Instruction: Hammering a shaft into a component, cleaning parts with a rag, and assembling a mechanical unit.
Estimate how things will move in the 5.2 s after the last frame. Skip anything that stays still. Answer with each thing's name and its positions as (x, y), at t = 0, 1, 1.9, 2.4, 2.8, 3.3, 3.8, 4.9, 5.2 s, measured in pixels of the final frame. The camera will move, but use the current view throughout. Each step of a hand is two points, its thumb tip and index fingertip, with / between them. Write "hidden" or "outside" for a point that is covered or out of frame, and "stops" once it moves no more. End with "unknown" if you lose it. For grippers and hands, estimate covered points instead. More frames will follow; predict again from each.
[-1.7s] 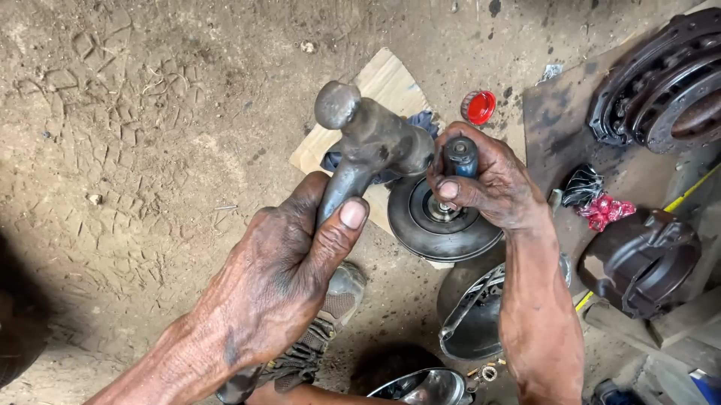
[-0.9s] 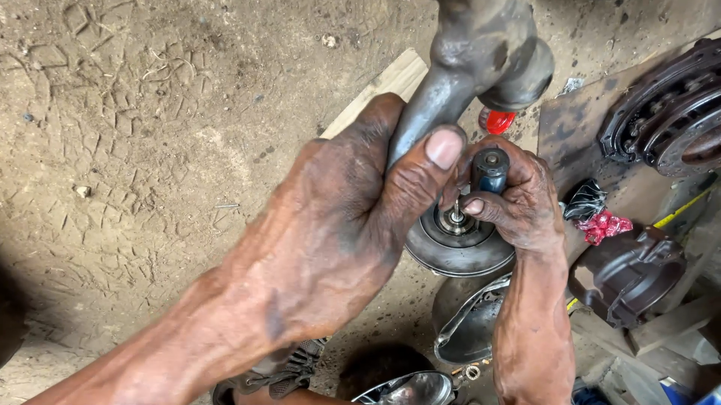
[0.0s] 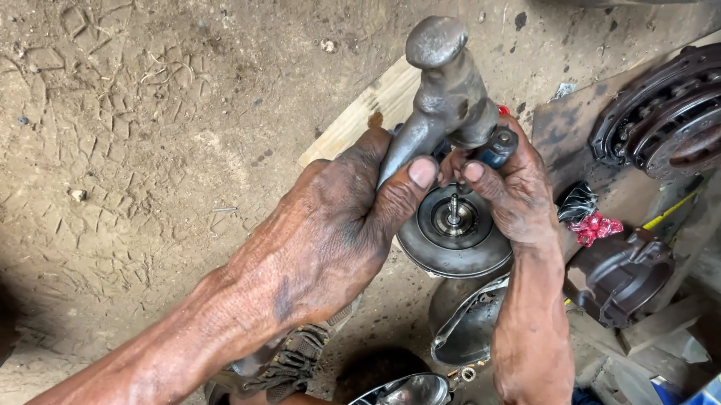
ball-peen hammer: (419, 133) (403, 111) (401, 127) (388, 137) (388, 139) (388, 134) (395, 115) (372, 148) (385, 154)
blue-handled screwdriver: (493, 152) (475, 151) (463, 150) (460, 169) (455, 168) (454, 162) (446, 170) (457, 150) (450, 158)
left hand: (423, 168)/(405, 188) (411, 138)/(396, 169) (404, 166)/(401, 176) (395, 166)/(376, 195) (395, 166)/(379, 193) (395, 162)/(380, 183) (403, 145)/(384, 182) (383, 174)/(362, 207) (392, 179)/(385, 193)
right hand: (467, 169)/(471, 133) (450, 174)/(454, 150) (440, 172)/(436, 116) (442, 203)/(439, 172) (433, 196)/(422, 145) (441, 184)/(447, 152) (429, 203)/(421, 169) (448, 171)/(433, 143) (447, 179)/(424, 156)

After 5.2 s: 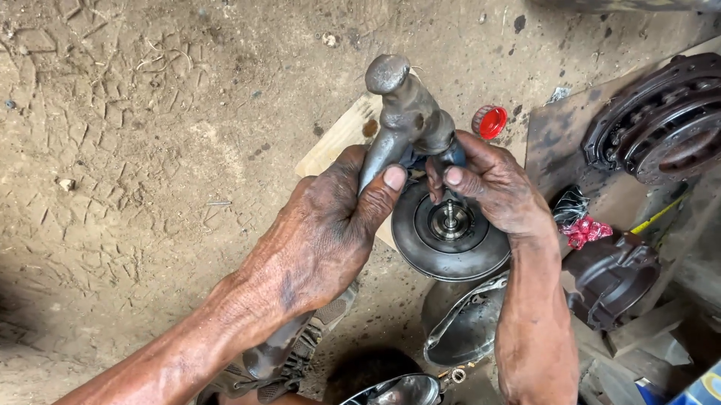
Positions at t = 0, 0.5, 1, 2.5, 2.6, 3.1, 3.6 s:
ball-peen hammer: (389, 149) (380, 143) (367, 166) (394, 115) (364, 131) outside outside
blue-handled screwdriver: (451, 155) (449, 175) (486, 148) (466, 169) (494, 179) outside outside
left hand: (396, 173)/(387, 189) (392, 167)/(383, 195) (378, 189)/(381, 201) (411, 151)/(393, 168) (371, 166)/(350, 197) outside/(654, 249) outside
right hand: (448, 177)/(425, 153) (448, 192)/(422, 176) (493, 168)/(467, 136) (443, 199)/(437, 155) (470, 211)/(470, 170) outside outside

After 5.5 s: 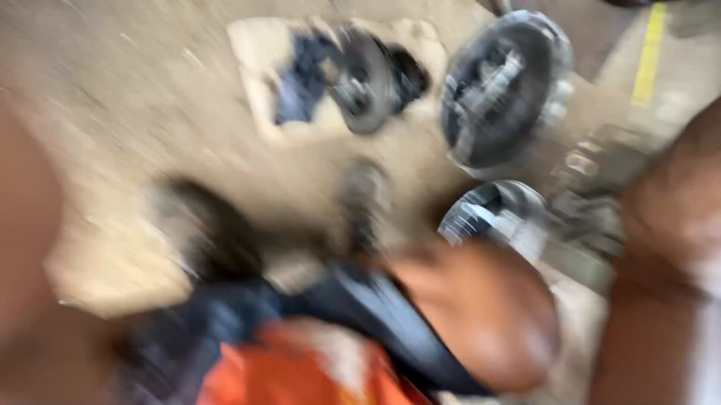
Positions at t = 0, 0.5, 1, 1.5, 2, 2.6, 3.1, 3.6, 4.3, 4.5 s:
turbocharger core with shaft: (374, 79) (374, 79) (409, 251) (404, 245) (400, 243) (406, 241) (388, 244) (397, 245) stops
small grey and olive rag: hidden (344, 216) (388, 227) (383, 246) (346, 226) hidden hidden hidden hidden hidden
right hand: (489, 111)/(512, 64) (387, 184)/(358, 174) (413, 287)/(413, 227) (415, 268)/(410, 227) (408, 263)/(404, 220) (422, 264)/(428, 213) (417, 268)/(429, 225) (429, 272)/(431, 231) (450, 245)/(444, 242) (438, 252)/(435, 247)

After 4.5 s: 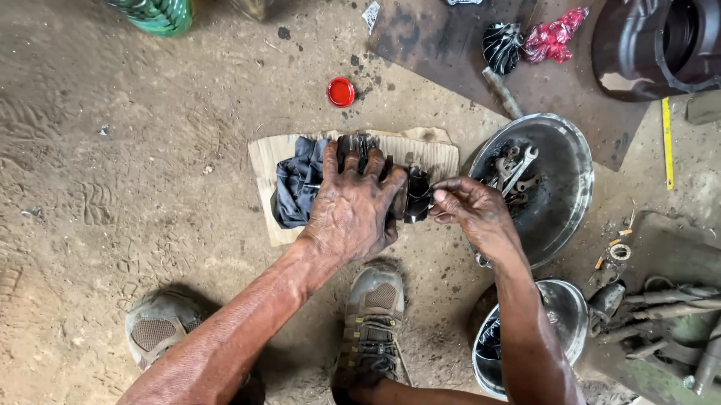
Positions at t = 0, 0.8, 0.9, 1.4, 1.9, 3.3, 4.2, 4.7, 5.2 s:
left hand: (387, 227)/(398, 170) (391, 225)/(394, 167) (390, 225)/(394, 169) (407, 204)/(390, 150) (322, 185)/(326, 176) (321, 201)/(319, 225) (342, 196)/(329, 217) (351, 176)/(336, 195) (356, 190)/(339, 202)
right hand: (438, 196)/(433, 189) (433, 198)/(435, 189) (432, 199)/(435, 189) (412, 218)/(397, 211) (409, 202)/(403, 193) (419, 205)/(410, 191) (415, 180)/(396, 168) (430, 182)/(399, 178) (446, 212)/(452, 204)

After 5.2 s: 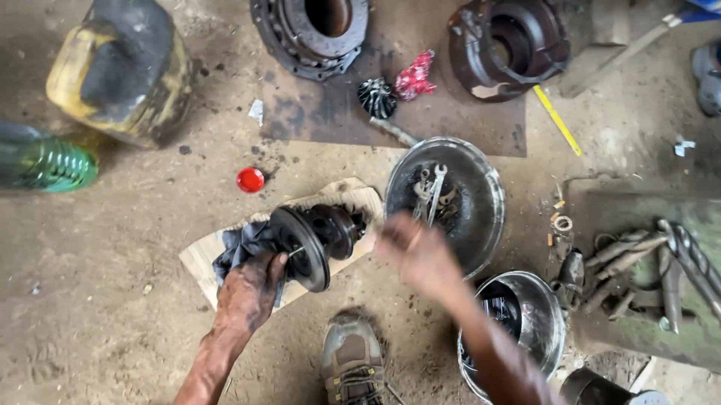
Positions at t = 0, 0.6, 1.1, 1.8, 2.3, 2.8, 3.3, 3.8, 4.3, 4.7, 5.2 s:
turbocharger core with shaft: (318, 240) (318, 238) (318, 238) (317, 243) (296, 254) stops
blue-grey rag: (246, 247) (246, 247) (246, 247) (246, 247) (246, 269) (214, 313) (213, 286) (223, 324) (207, 304) (230, 306) (241, 309)
bladed compressor wheel: (377, 98) (386, 63) (341, 139) (216, 280) (191, 292) (189, 289) (207, 307) (206, 285) (198, 287) (192, 289) (214, 288)
left hand: (285, 258)/(276, 273) (223, 246)/(222, 266) (284, 235)/(257, 179) (229, 309)/(208, 255) (187, 328)/(181, 264) (176, 300)/(193, 265) (176, 286)/(199, 261) (163, 273)/(172, 251) (196, 277)/(216, 261) (148, 292)/(169, 266) (169, 282)/(183, 260)
right hand: (367, 250)/(375, 240) (370, 82)/(393, 61) (385, 128)/(352, 109) (345, 211)/(350, 199) (260, 325)/(250, 280) (220, 335)/(223, 308) (202, 269)/(210, 266) (223, 312)/(228, 296) (196, 300)/(207, 276) (233, 304)/(236, 284) (218, 304)/(238, 272)

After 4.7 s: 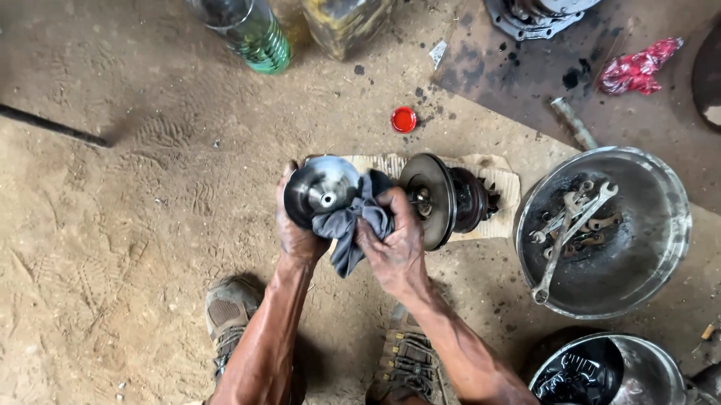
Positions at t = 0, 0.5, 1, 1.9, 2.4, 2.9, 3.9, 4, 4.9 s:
blue-grey rag: (355, 223) (360, 230) (354, 207) (362, 199) (372, 182) (401, 174) (384, 228) (389, 229) (461, 225)
bladed compressor wheel: (323, 195) (340, 203) (339, 206) (337, 214) (343, 203) (383, 196) (425, 171) (450, 167) (501, 233)
left hand: (293, 180)/(313, 167) (310, 180)/(324, 167) (347, 202)/(341, 181) (329, 173)/(349, 181) (329, 167)/(346, 175) (403, 219)/(372, 162) (386, 218)/(381, 182) (376, 213)/(376, 192) (433, 229)/(440, 202)
right hand: (361, 222)/(371, 206) (352, 216)/(378, 196) (327, 227)/(364, 171) (363, 226)/(363, 174) (417, 177)/(392, 160) (414, 189)/(402, 177) (447, 181)/(434, 173) (470, 176)/(442, 159) (501, 218)/(524, 187)

